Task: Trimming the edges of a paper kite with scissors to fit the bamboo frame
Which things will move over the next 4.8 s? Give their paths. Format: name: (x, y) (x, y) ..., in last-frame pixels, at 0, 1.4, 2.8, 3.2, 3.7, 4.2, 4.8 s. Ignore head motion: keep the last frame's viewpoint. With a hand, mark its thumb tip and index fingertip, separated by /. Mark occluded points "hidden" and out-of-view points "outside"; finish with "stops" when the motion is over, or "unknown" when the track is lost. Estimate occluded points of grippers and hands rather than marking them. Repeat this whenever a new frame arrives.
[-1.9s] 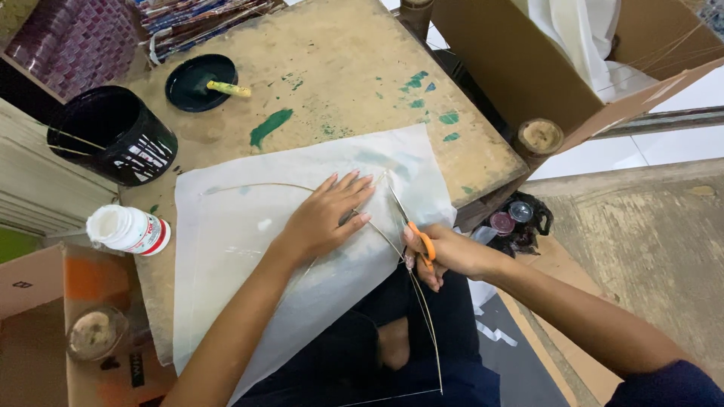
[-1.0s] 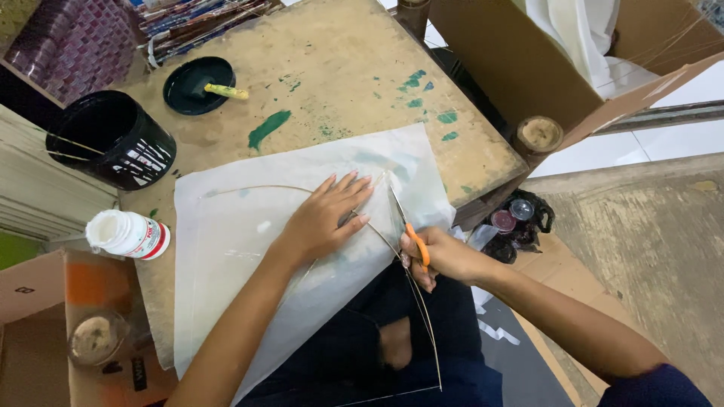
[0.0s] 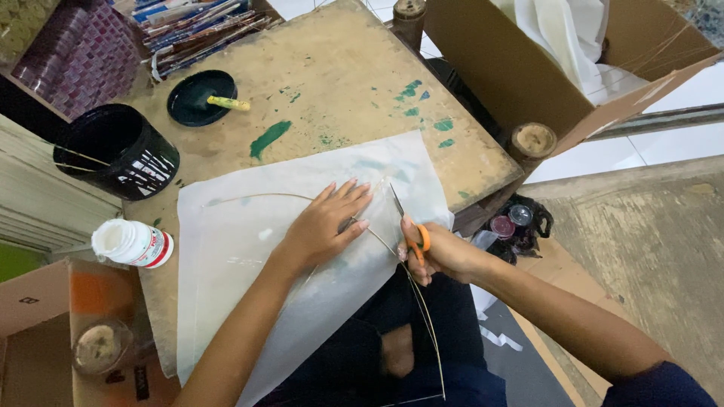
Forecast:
orange-handled scissors: (411, 230) (409, 224) (406, 219) (407, 214) (412, 210) stops
right hand: (404, 215)/(405, 256) (401, 213)/(406, 252) (399, 209)/(403, 244) (400, 203)/(405, 238) (403, 203)/(412, 240) (406, 201)/(417, 239) (402, 203)/(411, 241)

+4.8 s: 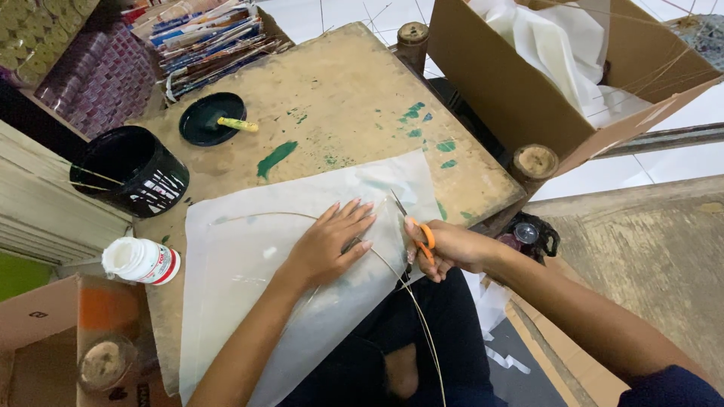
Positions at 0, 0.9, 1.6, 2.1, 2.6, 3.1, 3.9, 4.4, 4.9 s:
orange-handled scissors: (414, 226) (415, 221) (415, 212) (420, 205) (426, 201) (432, 201) (443, 210) stops
white paper kite with bamboo frame: (301, 274) (301, 272) (303, 268) (306, 268) (308, 265) (306, 264) (312, 258) stops
left hand: (371, 245)/(377, 219) (371, 244)/(377, 217) (371, 243)/(378, 216) (372, 244)/(379, 217) (372, 243)/(378, 218) (371, 246)/(381, 216) (374, 229)/(378, 197) (357, 203)/(368, 185) (355, 214)/(342, 189)
right hand: (404, 219)/(413, 258) (406, 213)/(416, 252) (405, 214)/(422, 245) (410, 206)/(432, 238) (419, 200)/(442, 228) (435, 218)/(462, 228) (437, 222)/(461, 242) stops

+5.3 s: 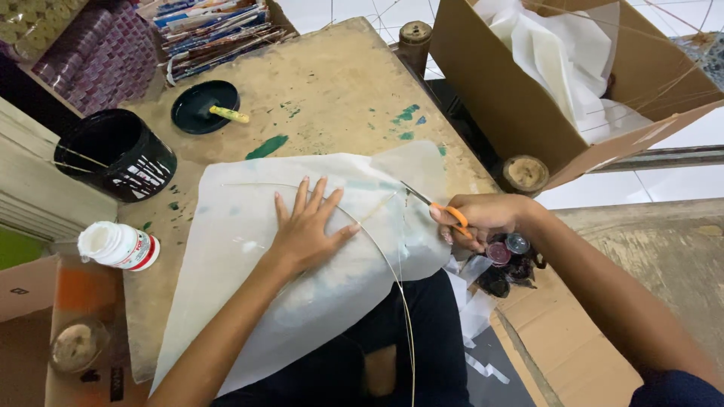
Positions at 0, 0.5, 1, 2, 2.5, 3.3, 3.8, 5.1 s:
orange-handled scissors: (437, 207) (435, 204) (434, 201) (462, 208) (467, 207) (459, 230) (450, 232) (438, 246)
white paper kite with bamboo frame: (302, 256) (302, 254) (304, 252) (318, 237) (319, 226) (305, 191) (302, 189) (303, 184)
left hand: (356, 226)/(340, 193) (357, 231)/(346, 198) (359, 232)/(349, 198) (356, 186)/(355, 158) (354, 223)/(337, 190) (326, 204)/(322, 154) (404, 207)/(391, 185) (383, 248)/(385, 211)
right hand: (429, 215)/(452, 241) (427, 214)/(453, 238) (426, 207)/(452, 233) (455, 214)/(473, 243) (459, 210)/(475, 245) (454, 221)/(470, 263) (439, 221)/(452, 260) (429, 252)/(451, 292)

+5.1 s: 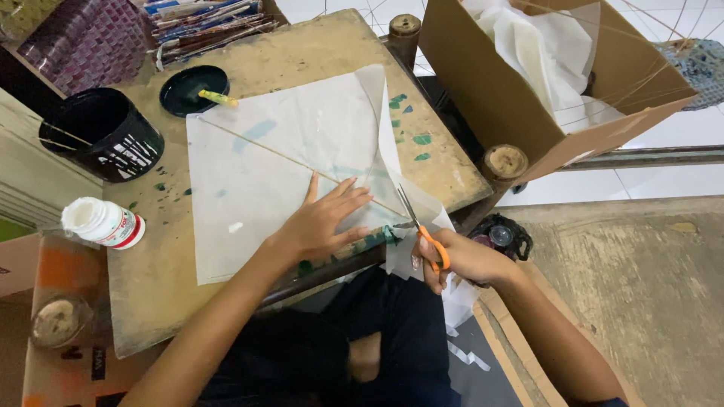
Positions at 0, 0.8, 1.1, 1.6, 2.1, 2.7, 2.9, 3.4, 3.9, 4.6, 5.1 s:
orange-handled scissors: (422, 231) (439, 228) (439, 237) (443, 259) (442, 262) (437, 252) (436, 251) (437, 249) (435, 261) (422, 282) (423, 266)
white paper kite with bamboo frame: (292, 170) (307, 166) (313, 168) (316, 166) (316, 167) (315, 170) (313, 171) (312, 173) (311, 176) (314, 179) (357, 154)
left hand: (369, 233)/(372, 199) (376, 213)/(370, 186) (371, 212)/(372, 185) (377, 212)/(376, 185) (378, 215)/(378, 188) (375, 217)/(378, 193) (375, 218)/(377, 193) (374, 222)/(376, 198) (365, 225)/(375, 199) (347, 233)/(373, 211) (358, 199)/(397, 190)
right hand: (413, 236)/(433, 275) (433, 230)/(442, 262) (432, 239)/(438, 274) (443, 263)/(432, 293) (446, 261)/(431, 296) (434, 250)/(424, 282) (431, 256)/(427, 283) (434, 251)/(429, 279) (430, 270)/(430, 294) (428, 287)/(416, 316) (428, 272)/(407, 294)

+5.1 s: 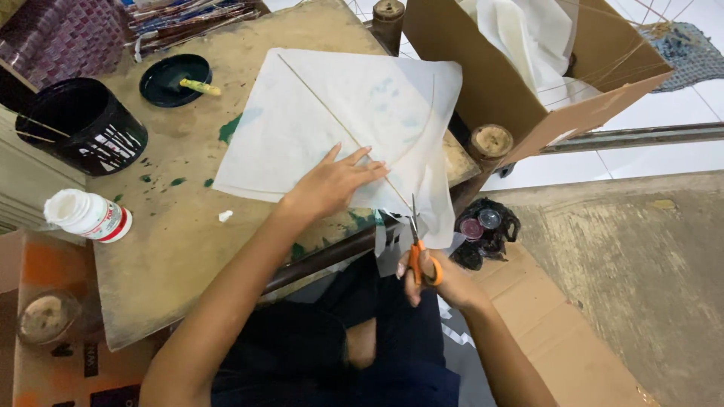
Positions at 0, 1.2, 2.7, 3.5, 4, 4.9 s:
orange-handled scissors: (417, 243) (411, 238) (394, 234) (419, 252) (414, 264) (415, 254)
white paper kite with bamboo frame: (348, 135) (333, 132) (337, 133) stops
left hand: (351, 180)/(389, 170) (364, 197)/(376, 174) (354, 192)/(370, 174) (361, 197)/(371, 182) (370, 211)/(380, 188) (368, 208)/(379, 189)
right hand: (423, 247)/(403, 271) (445, 230)/(388, 258) (434, 266)/(352, 234) (430, 269)/(396, 267) (423, 276)/(402, 295) (423, 258)/(400, 274)

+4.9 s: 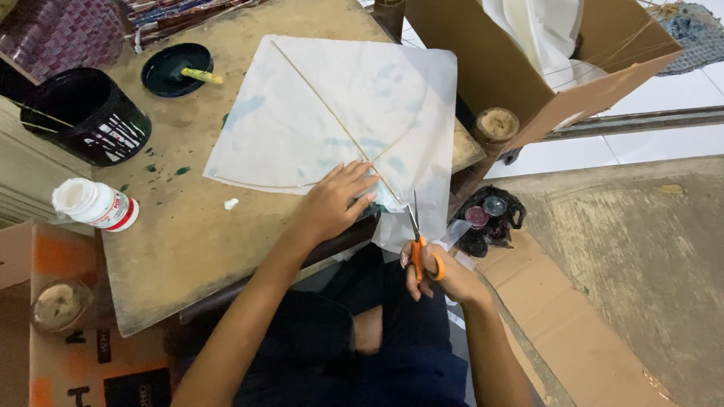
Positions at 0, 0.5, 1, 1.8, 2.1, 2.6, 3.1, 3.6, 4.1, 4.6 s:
orange-handled scissors: (419, 241) (421, 244) (422, 244) (416, 241) (413, 243) (413, 242) (412, 243) (412, 237) (407, 232) (408, 232)
right hand: (427, 245)/(404, 262) (424, 249)/(407, 267) (436, 257)/(409, 268) (404, 261)/(408, 269) (401, 268)/(403, 271) (404, 260)/(404, 267) (400, 264)/(405, 271) (403, 254)/(401, 262) (392, 247)/(393, 260) (391, 251)/(393, 259)

